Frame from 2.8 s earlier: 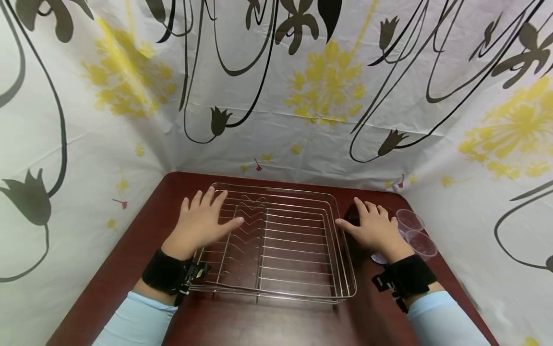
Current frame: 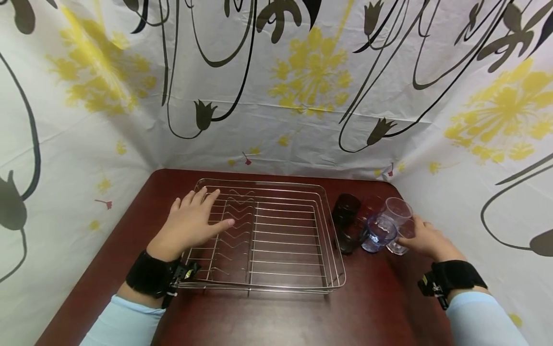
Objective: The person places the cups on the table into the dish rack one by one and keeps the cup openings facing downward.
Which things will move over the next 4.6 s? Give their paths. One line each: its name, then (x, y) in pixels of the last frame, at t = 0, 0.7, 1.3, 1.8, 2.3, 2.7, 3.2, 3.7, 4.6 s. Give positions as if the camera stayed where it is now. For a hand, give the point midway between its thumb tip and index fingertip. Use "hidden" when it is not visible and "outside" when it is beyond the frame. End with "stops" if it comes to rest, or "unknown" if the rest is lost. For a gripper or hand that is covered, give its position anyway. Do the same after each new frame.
clear plastic cup: (402, 240) (401, 241) (407, 237) (402, 211) (380, 198) (357, 193) (327, 192) (308, 197) (295, 200)
left hand: (227, 206) (225, 207) (227, 207) (230, 205) (232, 207) (234, 210) (240, 209) (242, 210) (254, 206)
right hand: (411, 228) (411, 228) (418, 221) (409, 198) (383, 183) (359, 180) (330, 181) (311, 184) (297, 191)

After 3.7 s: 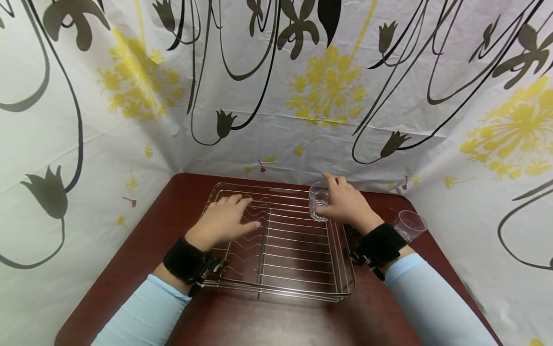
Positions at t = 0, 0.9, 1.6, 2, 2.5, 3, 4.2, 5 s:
clear plastic cup: (321, 202) (308, 204) (294, 207) (290, 207) (290, 209) (289, 211) (289, 214) (286, 217)
left hand: (257, 212) (269, 209) (278, 211) (281, 212) (285, 215) (285, 217) (292, 210) (291, 212)
right hand: (323, 191) (310, 197) (301, 203) (298, 205) (298, 209) (301, 209) (327, 202) (353, 204)

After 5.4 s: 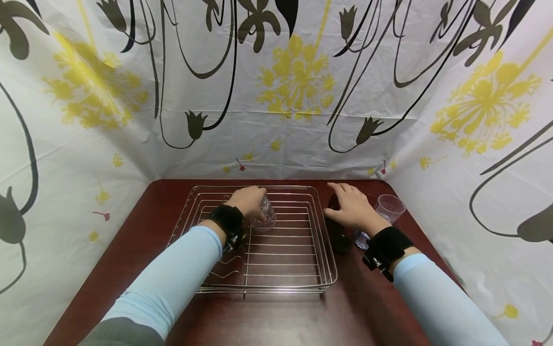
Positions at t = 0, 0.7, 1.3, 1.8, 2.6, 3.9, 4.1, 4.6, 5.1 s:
blue translucent cup: (363, 239) (363, 239) (363, 239) (363, 239) (363, 239) (358, 234) (358, 234) (359, 233) (363, 224)
left hand: (268, 208) (270, 203) (272, 203) (268, 192) (251, 196) (254, 202) stops
right hand: (330, 196) (330, 197) (332, 199) (345, 200) (372, 212) (370, 224) (372, 222) (375, 221) (379, 212)

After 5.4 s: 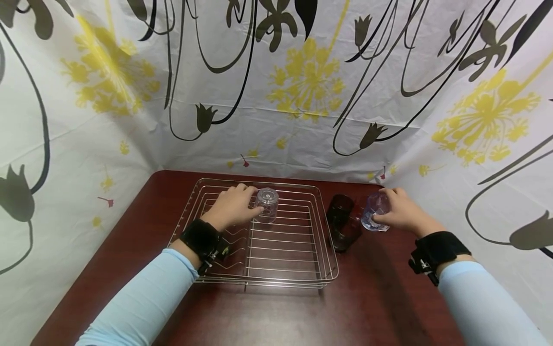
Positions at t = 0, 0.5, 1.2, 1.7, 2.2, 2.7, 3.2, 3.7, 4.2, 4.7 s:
blue translucent cup: (377, 211) (357, 193) (315, 188) (288, 193) (276, 198) (275, 202) (279, 203) (284, 206) (292, 208) (299, 210)
left hand: (263, 200) (265, 201) (267, 201) (269, 204) (276, 210) (274, 209) (277, 204) (283, 204) (293, 204) (302, 204)
right hand: (380, 205) (362, 186) (319, 180) (291, 187) (279, 194) (282, 196) (291, 204) (300, 202) (335, 189) (346, 189)

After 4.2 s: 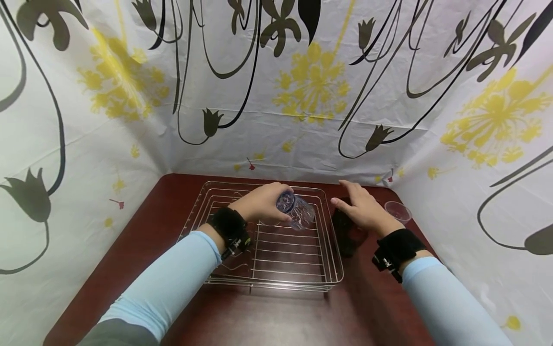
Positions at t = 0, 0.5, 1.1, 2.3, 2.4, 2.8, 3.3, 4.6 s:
left hand: (296, 206) (306, 206) (308, 208) (307, 205) (308, 205) (309, 199) (293, 196) unknown
right hand: (339, 190) (350, 191) (355, 193) (373, 201) (374, 201) (382, 203) (399, 212) (397, 210)

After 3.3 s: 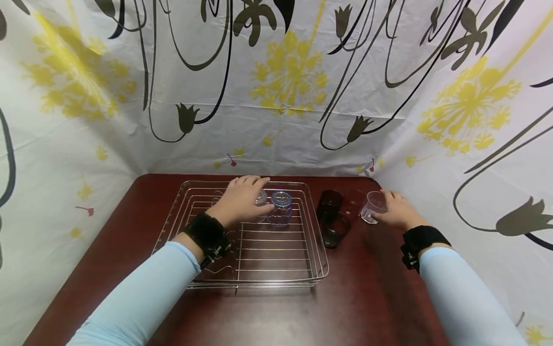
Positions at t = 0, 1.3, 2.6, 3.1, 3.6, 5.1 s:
clear plastic cup: (374, 208) (367, 206) (369, 214) (358, 190) (327, 176) (245, 210)
right hand: (381, 203) (379, 201) (387, 206) (379, 182) (353, 166) (270, 204)

